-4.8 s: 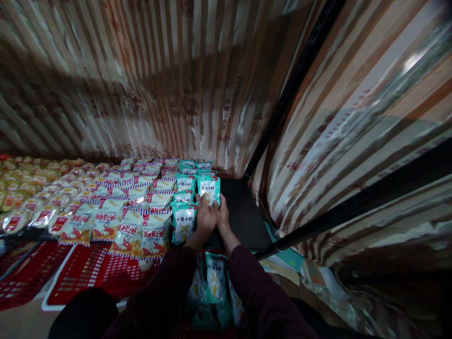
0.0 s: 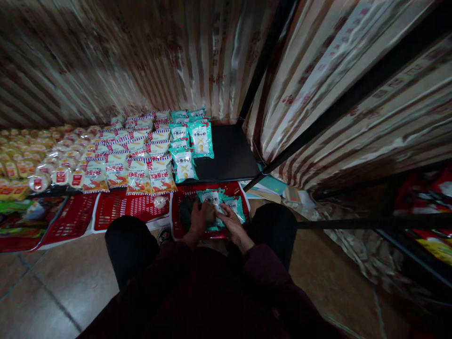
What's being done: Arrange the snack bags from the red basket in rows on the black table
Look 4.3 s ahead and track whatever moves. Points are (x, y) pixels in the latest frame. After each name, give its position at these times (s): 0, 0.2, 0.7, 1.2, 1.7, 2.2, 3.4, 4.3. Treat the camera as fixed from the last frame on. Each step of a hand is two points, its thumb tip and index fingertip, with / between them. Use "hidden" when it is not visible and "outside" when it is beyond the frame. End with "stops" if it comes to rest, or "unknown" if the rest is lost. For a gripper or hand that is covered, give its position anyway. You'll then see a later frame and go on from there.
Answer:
teal snack bag: (210, 206) (211, 205) (217, 201) (217, 200) (224, 193) (226, 194) (220, 198) (223, 204)
left hand: (207, 201)/(204, 199) (210, 198)/(209, 199) (212, 193)/(213, 195) (213, 190)/(214, 192) (218, 197)/(212, 184) (216, 197)/(216, 188) (219, 200)/(220, 193) (223, 203)/(223, 197)
right hand: (216, 212)/(219, 204) (218, 211)/(221, 203) (223, 202)/(223, 195) (226, 196)/(222, 196) (231, 191)/(228, 191) stops

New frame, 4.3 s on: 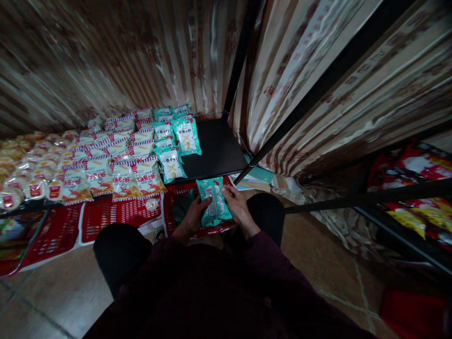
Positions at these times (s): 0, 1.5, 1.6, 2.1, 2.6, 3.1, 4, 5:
teal snack bag: (213, 200) (212, 188) (215, 187) (219, 186) (217, 184) (214, 180) (204, 164) (195, 148)
left hand: (213, 199)/(213, 192) (207, 192)/(208, 185) (208, 192)/(209, 185) (211, 196)/(210, 184) (214, 198)/(209, 183) (208, 193)/(207, 181) (199, 179)/(197, 166) (198, 171)/(193, 156)
right hand: (221, 188)/(221, 187) (223, 194)/(222, 185) (223, 195)/(222, 185) (223, 201)/(225, 185) (227, 194)/(226, 183) (222, 190)/(222, 180) (213, 172)/(212, 164) (205, 157)/(203, 149)

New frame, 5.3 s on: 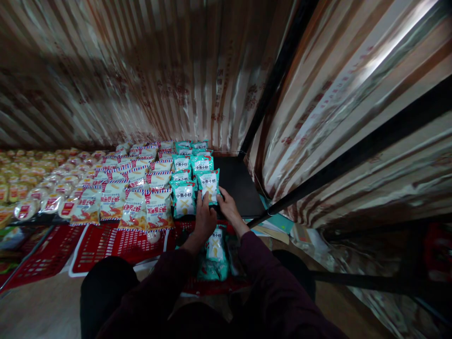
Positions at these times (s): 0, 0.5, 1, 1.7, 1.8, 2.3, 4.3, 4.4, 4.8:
left hand: (211, 210)/(207, 193) (212, 210)/(208, 192) (211, 209)/(210, 193) (211, 209)/(207, 194) (211, 210)/(207, 194) (213, 221)/(215, 209) (212, 265)/(212, 250) (211, 264)/(211, 250) (208, 249)/(205, 242)
right hand: (217, 195)/(216, 187) (215, 194)/(214, 186) (212, 195)/(213, 185) (213, 198)/(215, 187) (214, 199)/(216, 189) (218, 216)/(214, 207) unknown

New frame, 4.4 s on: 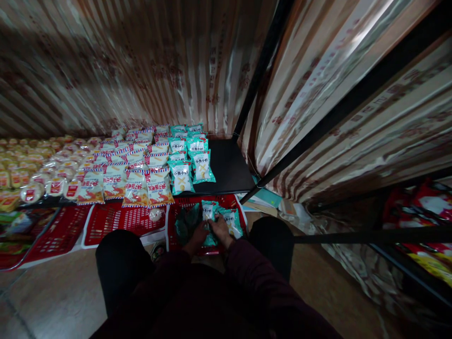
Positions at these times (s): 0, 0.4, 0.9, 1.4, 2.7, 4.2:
teal snack bag: (210, 213) (207, 215) (208, 216) (214, 220) (219, 215) (216, 215)
left hand: (209, 232)/(209, 222) (206, 221)/(203, 216) (205, 215)/(205, 214) (210, 217)/(209, 214) (207, 203)/(205, 202) unknown
right hand: (211, 220)/(215, 215) (212, 220)/(211, 215) (216, 218)/(214, 214) (222, 209)/(216, 212) (226, 212)/(221, 210) (227, 211)/(227, 205)

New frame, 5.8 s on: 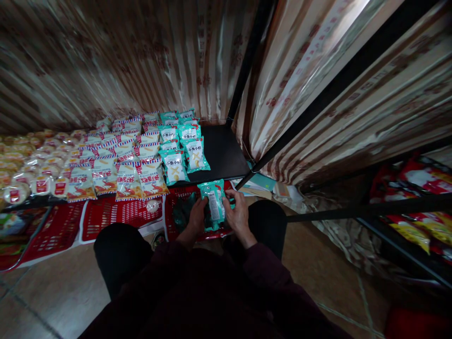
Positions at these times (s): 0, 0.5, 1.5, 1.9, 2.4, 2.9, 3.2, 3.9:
teal snack bag: (213, 202) (212, 202) (219, 197) (218, 192) (213, 180) (205, 167) (203, 162) (200, 162)
left hand: (207, 197)/(209, 196) (208, 196)/(209, 194) (212, 201)/(214, 194) (210, 202)/(214, 190) (206, 195)/(210, 183) (203, 184)/(205, 171) (200, 179)/(202, 165) (197, 180)/(199, 167)
right hand: (225, 198)/(225, 193) (225, 200)/(219, 194) (219, 206)/(221, 194) (223, 199)/(223, 189) (218, 188)/(216, 180) (212, 175)/(210, 168) (210, 170)/(209, 164) (209, 169)/(211, 159)

